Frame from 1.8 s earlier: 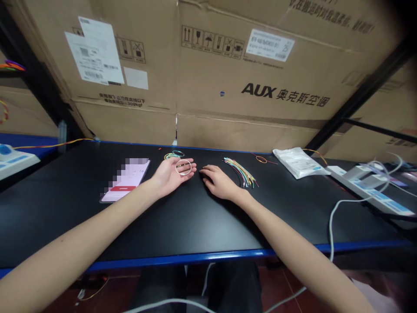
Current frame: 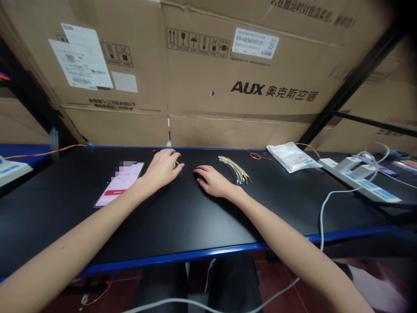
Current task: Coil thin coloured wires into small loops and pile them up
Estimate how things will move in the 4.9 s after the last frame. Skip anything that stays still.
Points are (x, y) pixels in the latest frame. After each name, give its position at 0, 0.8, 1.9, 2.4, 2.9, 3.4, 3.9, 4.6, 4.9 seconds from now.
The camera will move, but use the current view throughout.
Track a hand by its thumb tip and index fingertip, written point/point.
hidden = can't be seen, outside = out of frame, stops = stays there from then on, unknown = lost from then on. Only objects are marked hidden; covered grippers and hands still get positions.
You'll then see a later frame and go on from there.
thin black wire: (231, 171) hidden (210, 168) (210, 160) (215, 158) (214, 161) (215, 160) (191, 165) (191, 166)
left hand: (183, 165)/(182, 159) (197, 190)/(199, 182) (196, 191)/(198, 183) (196, 191)/(198, 183) (199, 191)/(200, 183) (199, 188)/(201, 181) (197, 179)/(199, 182) (180, 158)/(183, 161) (179, 157)/(184, 159)
right hand: (198, 180)/(193, 173) (223, 165)/(224, 165) (210, 167)/(210, 168) (210, 159)/(210, 162) (211, 151)/(206, 155) (217, 147)/(207, 150) (219, 145)/(206, 149) (205, 157)/(195, 162) (201, 162)/(194, 166)

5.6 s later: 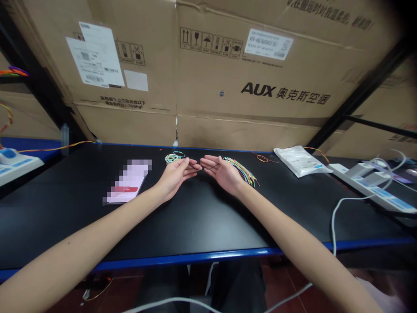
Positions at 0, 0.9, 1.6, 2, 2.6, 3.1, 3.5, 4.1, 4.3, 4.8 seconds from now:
right hand: (218, 155)/(207, 158) (219, 156)/(208, 156) (215, 160)/(204, 161) (214, 165)/(209, 157) (212, 159)/(211, 160) (210, 161)/(210, 160) (215, 159)/(210, 157) (215, 157)/(215, 154) (212, 162)/(209, 157) (210, 166)/(204, 159)

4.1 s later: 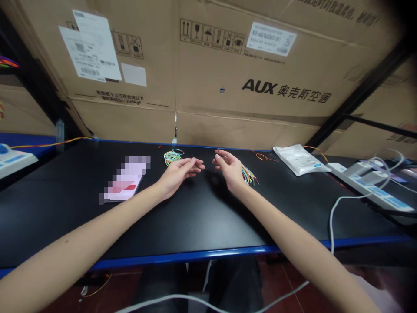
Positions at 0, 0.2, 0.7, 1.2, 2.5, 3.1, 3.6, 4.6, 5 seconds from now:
thin black wire: (207, 163) (206, 165) (200, 164) (205, 164) (205, 168) (202, 172) stops
left hand: (197, 159)/(202, 164) (197, 160)/(201, 165) (187, 154)/(191, 156) (193, 158)/(198, 162) (199, 165)/(202, 167) (197, 168)/(201, 171) (198, 170)/(201, 175) stops
right hand: (215, 155)/(215, 152) (212, 160)/(209, 155) (209, 164)/(203, 157) (212, 161)/(208, 151) (211, 162)/(204, 159) (210, 167)/(199, 166) (210, 168)/(198, 170) (210, 169)/(199, 172) (212, 170)/(200, 173)

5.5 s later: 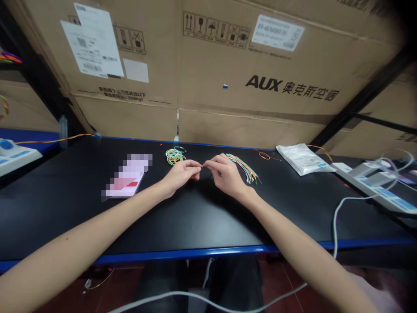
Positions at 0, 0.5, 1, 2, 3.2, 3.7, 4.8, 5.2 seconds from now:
left hand: (202, 169)/(203, 171) (203, 169)/(201, 169) (201, 168)/(201, 170) (201, 169)/(199, 170) (200, 169)/(200, 169) (200, 167)/(197, 179) (200, 170)/(201, 177) (202, 172)/(202, 174)

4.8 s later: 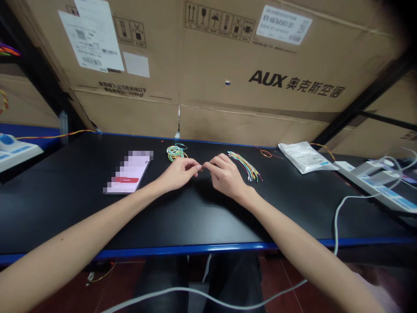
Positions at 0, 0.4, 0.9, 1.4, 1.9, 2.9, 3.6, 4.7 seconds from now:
right hand: (213, 168)/(203, 171) (211, 167)/(202, 169) (213, 165)/(203, 167) (213, 165)/(204, 167) (214, 164)/(204, 167) (213, 165)/(204, 167) (212, 164)/(204, 166) (210, 161)/(205, 162)

